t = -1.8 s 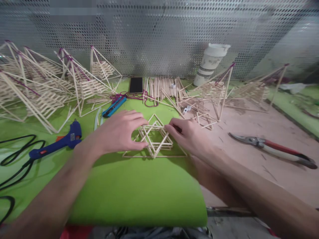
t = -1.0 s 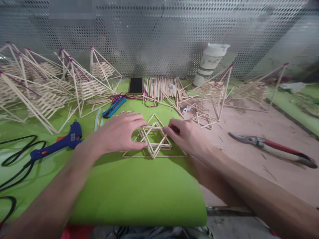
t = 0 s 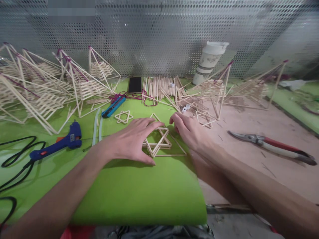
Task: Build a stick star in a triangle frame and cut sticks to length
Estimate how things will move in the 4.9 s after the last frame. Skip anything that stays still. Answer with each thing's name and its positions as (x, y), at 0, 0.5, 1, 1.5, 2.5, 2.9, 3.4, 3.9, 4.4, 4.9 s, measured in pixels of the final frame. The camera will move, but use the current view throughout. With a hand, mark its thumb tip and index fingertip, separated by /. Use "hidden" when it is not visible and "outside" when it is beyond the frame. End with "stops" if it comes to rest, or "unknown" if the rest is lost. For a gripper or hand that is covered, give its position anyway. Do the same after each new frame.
left hand: (156, 166)/(162, 125) (155, 161)/(161, 124) (155, 162)/(161, 120) (158, 162)/(161, 119) (157, 156)/(161, 118) (159, 158)/(161, 118) (131, 95)/(134, 94) (130, 96)/(134, 98) (156, 120)/(160, 122) (161, 129)/(166, 123)
right hand: (173, 115)/(172, 127) (172, 116)/(174, 128) (172, 116)/(173, 127) (172, 116)/(174, 127) (208, 88)/(189, 105) (198, 104)/(202, 111) (199, 120)/(199, 114) (190, 121)/(194, 118) (187, 106)/(184, 113) (183, 120)/(189, 125)

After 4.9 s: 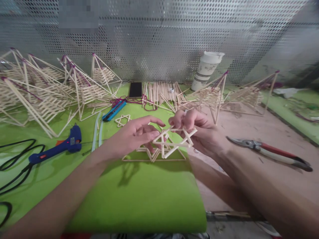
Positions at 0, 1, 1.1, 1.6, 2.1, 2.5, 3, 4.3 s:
medium six-pointed stick star: hidden (156, 133) (156, 133) (155, 136) (154, 141) (154, 141) (149, 127) (153, 140)
left hand: (160, 134)/(165, 128) (153, 127)/(150, 125) (153, 126)/(150, 125) (152, 129)/(149, 125) (151, 134)/(149, 130) (151, 133)/(150, 129) (158, 129)/(154, 107) (150, 131)/(148, 135)
right hand: (182, 126)/(188, 131) (167, 128)/(167, 123) (167, 128)/(167, 123) (165, 129)/(167, 125) (162, 136)/(165, 135) (161, 136)/(165, 136) (164, 133)/(167, 131) (163, 130)/(168, 141)

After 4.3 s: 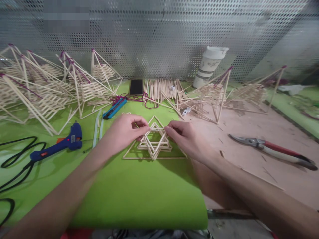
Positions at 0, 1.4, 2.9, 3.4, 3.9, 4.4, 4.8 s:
left hand: (151, 129)/(149, 133) (149, 161)/(160, 121) (153, 160)/(160, 120) (160, 156)/(166, 124) (159, 154)/(166, 125) (157, 152)/(166, 124) (156, 152)/(165, 124)
right hand: (164, 127)/(169, 139) (171, 129)/(178, 141) (169, 131)/(173, 144) stops

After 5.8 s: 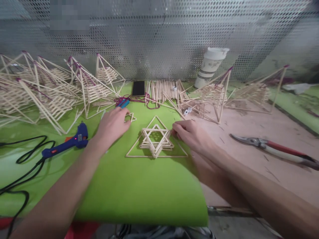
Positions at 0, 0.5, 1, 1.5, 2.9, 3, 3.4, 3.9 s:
small six-pointed stick star: (130, 118) (128, 120) (155, 127) (158, 129) (156, 132) (155, 132) stops
left hand: (129, 120)/(130, 114) (127, 117)/(128, 114) (152, 122)/(154, 122) (158, 123)/(158, 120) (162, 150)/(168, 118) (161, 149)/(167, 118) (160, 146)/(166, 124) (159, 146)/(163, 125)
right hand: (174, 127)/(175, 139) (174, 126)/(176, 137) (174, 122)/(177, 135) (169, 133)/(163, 136) (170, 127)/(176, 138) (169, 127)/(175, 139) (167, 127)/(175, 139) (173, 116)/(176, 130)

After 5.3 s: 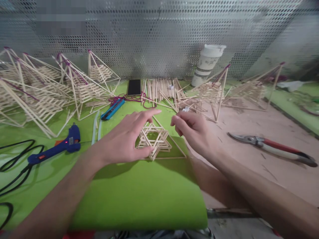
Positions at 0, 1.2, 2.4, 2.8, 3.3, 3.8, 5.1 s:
translucent hot glue stick: (100, 131) (100, 131) (100, 131) (100, 131) hidden hidden (112, 132)
left hand: (152, 147)/(162, 113) (153, 147)/(160, 120) (155, 162)/(160, 120) (153, 164)/(159, 120) (125, 114)/(124, 107) (121, 116)/(121, 111) (106, 125)/(111, 123)
right hand: (171, 117)/(177, 132) (172, 116)/(176, 130) (173, 117)/(177, 130) (172, 117)/(176, 130) (175, 121)/(174, 126) (217, 110)/(211, 110) (186, 116)/(187, 118)

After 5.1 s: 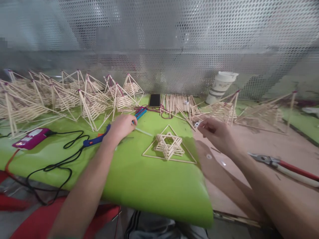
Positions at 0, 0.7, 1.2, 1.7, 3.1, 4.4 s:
small white glue bottle: (197, 123) (197, 123) (198, 124) hidden (190, 127) (198, 128)
left hand: (133, 127)/(136, 126) (130, 139)/(132, 143) (136, 141)/(136, 145) (151, 110)/(157, 111) (169, 154)/(167, 136) (170, 152)/(166, 137)
right hand: (199, 128)/(199, 130) (197, 131)/(198, 134) (197, 131)/(198, 135) (197, 127)/(198, 132) (186, 138)/(190, 130) (194, 127)/(200, 134)

